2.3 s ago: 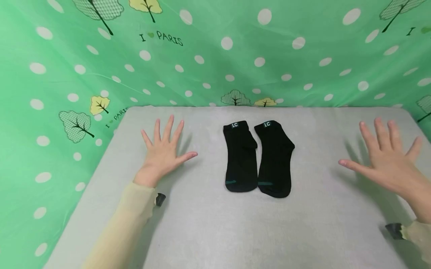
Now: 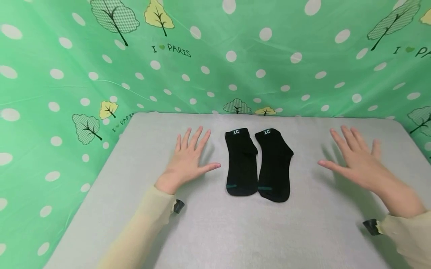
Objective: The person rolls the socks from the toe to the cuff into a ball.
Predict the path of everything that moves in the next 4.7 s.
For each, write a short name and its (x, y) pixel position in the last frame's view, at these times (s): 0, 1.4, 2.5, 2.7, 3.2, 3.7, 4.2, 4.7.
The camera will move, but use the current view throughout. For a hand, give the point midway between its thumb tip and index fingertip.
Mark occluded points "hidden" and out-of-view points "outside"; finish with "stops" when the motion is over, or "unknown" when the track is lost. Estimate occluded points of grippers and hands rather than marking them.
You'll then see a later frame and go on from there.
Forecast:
black ankle sock: (275, 165) (275, 165) (275, 165) (275, 166) (275, 165) (266, 162) (245, 163) (241, 164)
right hand: (327, 145) (296, 141) (279, 133) (279, 133) (278, 138) (270, 128) (248, 128) (246, 134)

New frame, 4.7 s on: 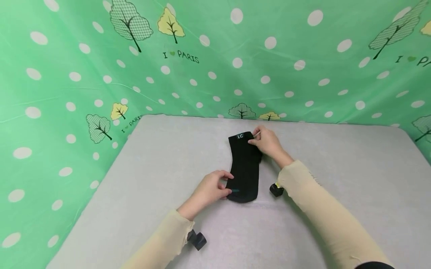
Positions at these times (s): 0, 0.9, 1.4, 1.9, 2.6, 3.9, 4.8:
black ankle sock: hidden (243, 193) (244, 194) (243, 187) (244, 185) (243, 184) (243, 178)
left hand: (230, 186) (233, 198) (234, 196) (233, 188) (233, 182) (230, 187) (231, 178)
right hand: (250, 137) (252, 195) (251, 197) (250, 189) (251, 185) (252, 192) (253, 183)

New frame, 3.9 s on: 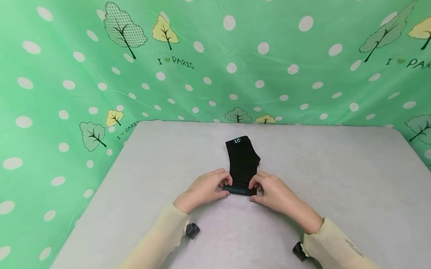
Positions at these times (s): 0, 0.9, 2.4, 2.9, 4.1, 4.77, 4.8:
black ankle sock: (242, 168) (242, 165) (241, 163) (243, 160) (240, 158) stops
black ankle sock: (240, 188) (240, 182) (241, 177) (242, 173) (242, 169) (242, 163) (242, 163)
left hand: (227, 192) (228, 183) (228, 179) (229, 172) (232, 170) (233, 162) (233, 163)
right hand: (249, 196) (250, 187) (251, 183) (250, 179) (252, 169) stops

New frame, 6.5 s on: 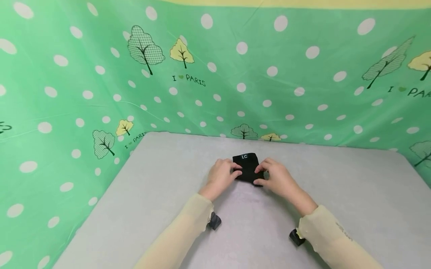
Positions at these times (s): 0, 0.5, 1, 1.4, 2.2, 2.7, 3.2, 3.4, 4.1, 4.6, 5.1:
black ankle sock: (248, 175) (248, 172) (249, 177) (249, 179) (251, 176) (251, 172) (253, 168) (255, 168) (249, 169) (248, 173) (250, 174)
left hand: (239, 171) (238, 170) (237, 176) (239, 176) (241, 172) (242, 170) (244, 162) (246, 163) (245, 172) (245, 169) (245, 167)
right hand: (254, 178) (255, 178) (255, 184) (254, 185) (257, 174) (255, 174) (257, 167) (257, 166) (254, 169) (256, 176) (259, 174)

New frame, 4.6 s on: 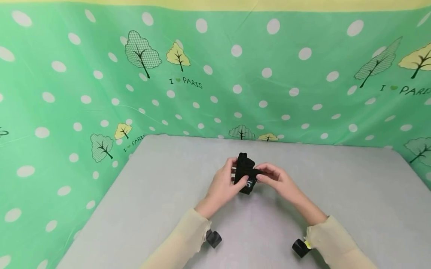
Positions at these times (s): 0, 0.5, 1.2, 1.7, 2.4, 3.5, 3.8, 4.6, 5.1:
black ankle sock: (245, 173) (247, 173) (248, 174) (254, 177) (262, 189) (264, 187) (260, 181) (251, 167) (253, 168)
black ankle sock: (245, 173) (247, 173) (248, 174) (254, 177) (262, 189) (264, 187) (260, 181) (251, 167) (253, 168)
left hand: (242, 169) (242, 167) (245, 173) (252, 171) (263, 189) (261, 183) (258, 179) (239, 168) (244, 168)
right hand: (254, 176) (256, 173) (254, 175) (261, 177) (266, 175) (260, 171) (260, 167) (272, 167) (267, 164)

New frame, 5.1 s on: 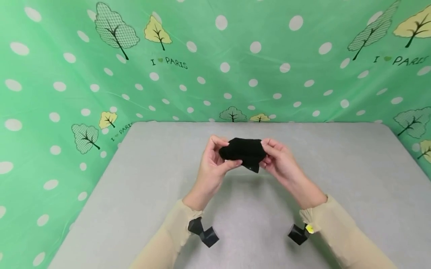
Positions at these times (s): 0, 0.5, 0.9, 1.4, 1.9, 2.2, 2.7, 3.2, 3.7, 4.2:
black ankle sock: (244, 152) (237, 150) (241, 153) (241, 158) (241, 158) (239, 160) (240, 158) (235, 154) stops
black ankle sock: (244, 152) (237, 150) (241, 153) (241, 158) (241, 158) (239, 160) (240, 158) (235, 154) stops
right hand: (258, 148) (248, 152) (245, 154) (248, 153) (249, 153) (247, 156) (249, 156) (245, 158) (244, 162) (242, 168)

